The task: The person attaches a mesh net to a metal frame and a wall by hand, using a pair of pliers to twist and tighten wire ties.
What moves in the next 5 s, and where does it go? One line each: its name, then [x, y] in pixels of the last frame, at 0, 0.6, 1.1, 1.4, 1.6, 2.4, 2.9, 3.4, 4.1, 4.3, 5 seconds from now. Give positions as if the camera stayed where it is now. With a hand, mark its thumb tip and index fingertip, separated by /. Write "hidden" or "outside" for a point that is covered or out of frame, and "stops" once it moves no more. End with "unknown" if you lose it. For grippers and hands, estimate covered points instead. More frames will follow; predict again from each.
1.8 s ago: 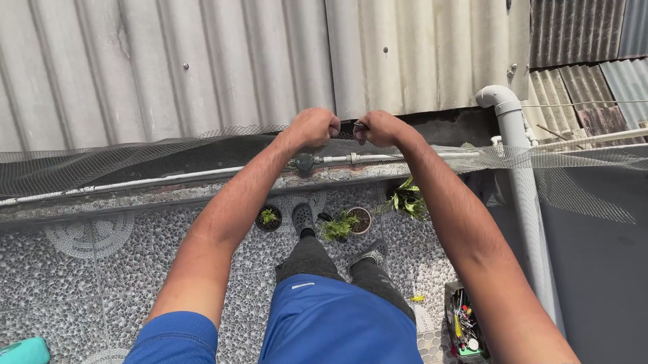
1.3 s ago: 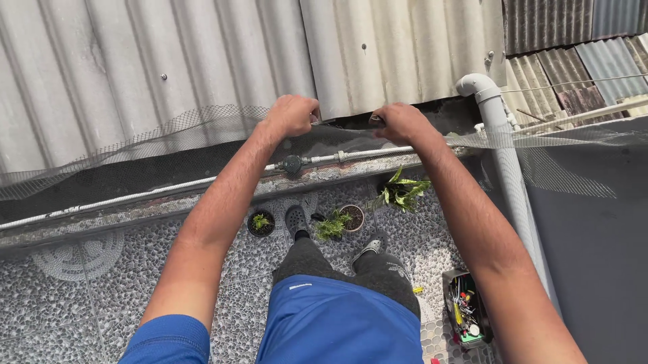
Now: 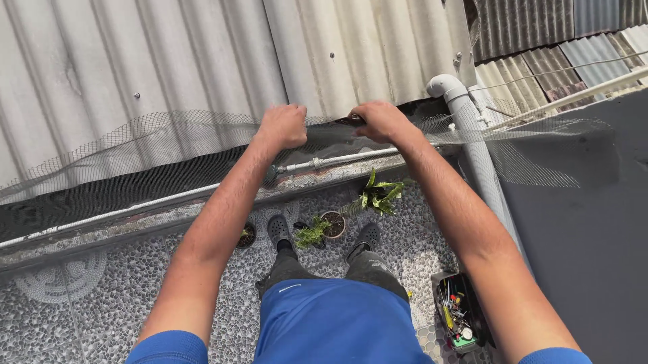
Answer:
grey mesh net: [238, 133] [272, 146] [266, 146] [275, 145] [290, 138] [326, 147] [344, 130] [341, 134] [353, 131] [367, 123] [371, 129]
yellow-handled pliers: [355, 117] [372, 123] [369, 133] [393, 110] [420, 117] [407, 118] [449, 103] [433, 108] [436, 104] [462, 90] [458, 99]
left hand: [302, 128]/[302, 121] [355, 127]/[356, 130] [359, 140]/[358, 142] [357, 128]/[357, 129] [370, 130]/[366, 121] [396, 133]/[395, 137] [436, 117]/[428, 115] [426, 115]/[432, 121] [435, 117]/[435, 120] [452, 108]/[439, 105] [448, 109]/[447, 115]
right hand: [354, 133]/[351, 118] [372, 135]/[374, 131] [371, 144]/[370, 143] [390, 123]/[391, 117] [414, 126]/[417, 124] [407, 132]/[407, 132] [446, 114]/[445, 112] [435, 118]/[436, 118] [446, 115]/[438, 110] [467, 104]/[460, 98] [461, 106]/[456, 105]

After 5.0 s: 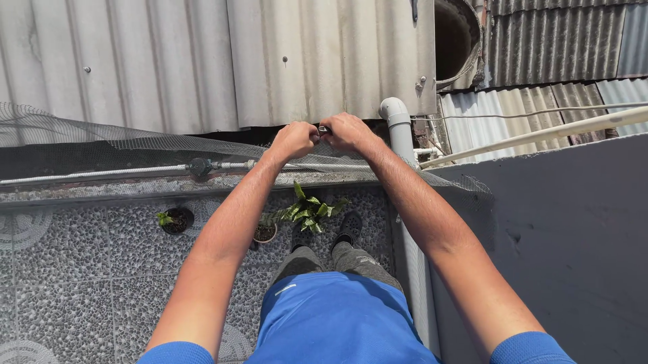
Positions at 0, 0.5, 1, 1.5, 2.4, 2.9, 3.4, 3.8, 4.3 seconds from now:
grey mesh net: [213, 146] [222, 145] [235, 147] [236, 153] [259, 153] [281, 146] [287, 148] [297, 144] [306, 152]
yellow-handled pliers: [324, 129] [344, 126] [360, 132] [362, 134] [407, 145] [444, 166] [438, 169] [470, 160] [462, 206]
left hand: [313, 138]/[315, 144] [317, 138]/[321, 139] [339, 138]/[340, 140] [335, 138]/[340, 139] [386, 147]/[381, 151] [413, 159]/[412, 159] [423, 168]/[416, 167] [426, 161]/[426, 156] [454, 182]/[450, 180]
right hand: [324, 138]/[323, 136] [341, 135]/[341, 132] [354, 143]/[357, 142] [355, 145]/[356, 142] [397, 152]/[395, 156] [436, 173]/[440, 172] [431, 175]/[436, 175] [465, 166]/[464, 168] [461, 202]/[455, 198]

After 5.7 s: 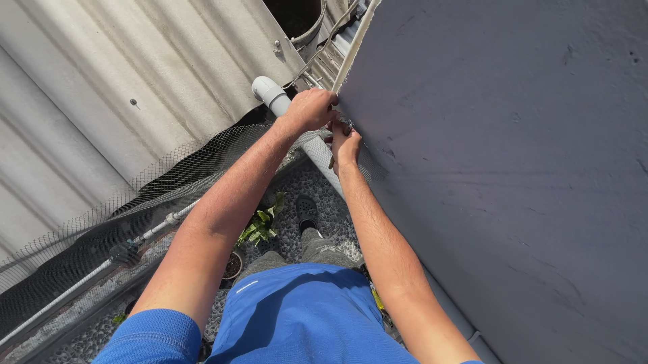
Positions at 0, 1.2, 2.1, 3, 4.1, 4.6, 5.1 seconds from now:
grey mesh net: [172, 187] [168, 191] [168, 186] [184, 184] [181, 188] [81, 218] [81, 218]
yellow-handled pliers: [344, 131] [343, 130] [348, 164] [382, 192] [356, 213] [357, 202] [255, 246]
left hand: [336, 114]/[335, 108] [319, 116]/[315, 118] [339, 116]/[339, 114] [361, 138]/[356, 141] [360, 144]/[362, 139] [289, 218]/[292, 214] [226, 247]/[233, 244]
right hand: [333, 116]/[329, 122] [338, 125]/[342, 110] [350, 150]/[342, 155] [380, 176]/[386, 175] [365, 184]/[370, 181] [370, 180]/[376, 181] [243, 238]/[235, 230]

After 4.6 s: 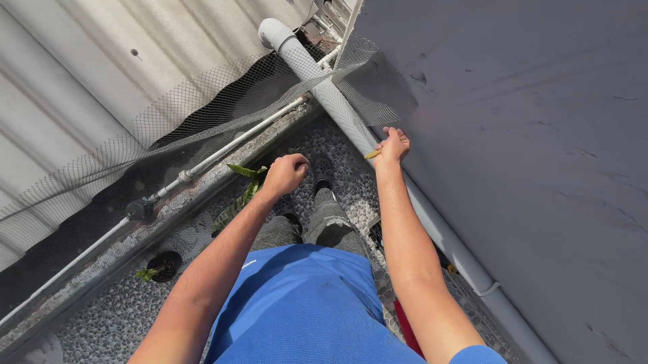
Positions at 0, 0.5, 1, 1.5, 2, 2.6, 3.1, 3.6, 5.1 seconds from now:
grey mesh net: [167, 147] [167, 147] [167, 147] [167, 147] outside outside outside outside outside
yellow-handled pliers: [376, 153] [272, 196] [216, 238] [65, 246] outside outside outside outside outside
left hand: [306, 167]/[309, 164] [243, 193]/[250, 191] [210, 284]/[214, 277] [92, 308]/[89, 300] outside outside outside outside outside
right hand: [390, 128]/[397, 130] [260, 187]/[251, 179] [202, 247]/[201, 246] [50, 264]/[58, 261] outside outside outside outside outside

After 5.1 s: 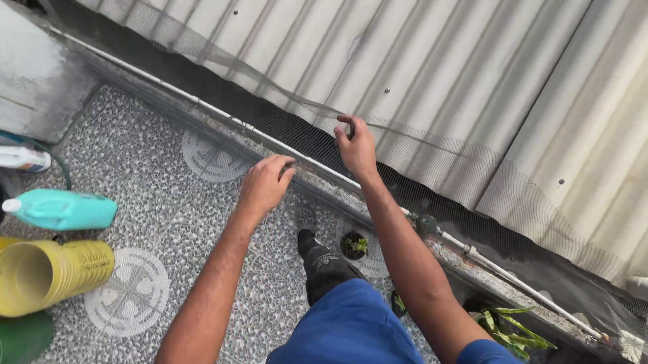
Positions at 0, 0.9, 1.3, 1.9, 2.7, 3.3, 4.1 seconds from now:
grey mesh net: [380, 142] [339, 119] [351, 113] [329, 104] [326, 105] [328, 106] [319, 93]
yellow-handled pliers: [350, 130] [383, 126] [386, 143] [382, 122] [405, 128] [415, 128] [390, 107]
left hand: [294, 170]/[294, 161] [327, 111]/[324, 114] [342, 105]/[352, 92] [368, 116]/[371, 118] [371, 118]/[373, 119] [371, 116]/[372, 117] [382, 64]/[388, 78]
right hand: [338, 128]/[339, 118] [396, 111]/[389, 109] [370, 145]/[377, 138] [375, 134]/[386, 134] [398, 126]/[410, 138] [408, 132]/[422, 139] [386, 105]/[379, 116]

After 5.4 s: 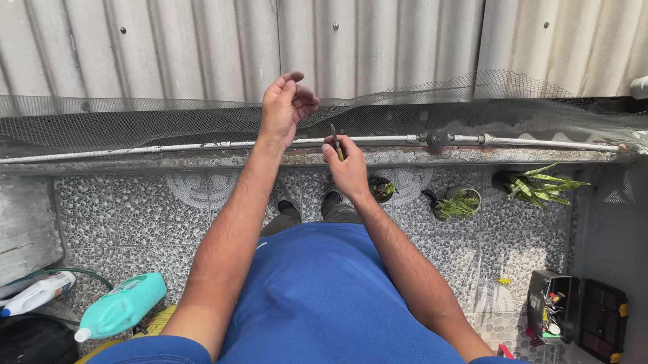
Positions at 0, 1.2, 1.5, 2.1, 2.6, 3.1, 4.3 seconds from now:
grey mesh net: [319, 113] [287, 122] [287, 121] [285, 125] [284, 125] [284, 125] [297, 121]
yellow-handled pliers: [337, 146] [349, 117] [351, 115] [350, 115] [356, 113] [353, 113] [339, 114]
left hand: [292, 83]/[301, 76] [332, 117]/[338, 112] [333, 119]/[338, 112] [334, 121]/[339, 113] [334, 123]/[341, 111] [335, 122]/[341, 115] [290, 130]/[288, 127]
right hand: [325, 146]/[325, 141] [346, 124]/[354, 119] [352, 122]/[357, 117] [349, 120]/[365, 120] [355, 113]/[364, 117] [352, 119]/[367, 116] [332, 122]/[339, 115]

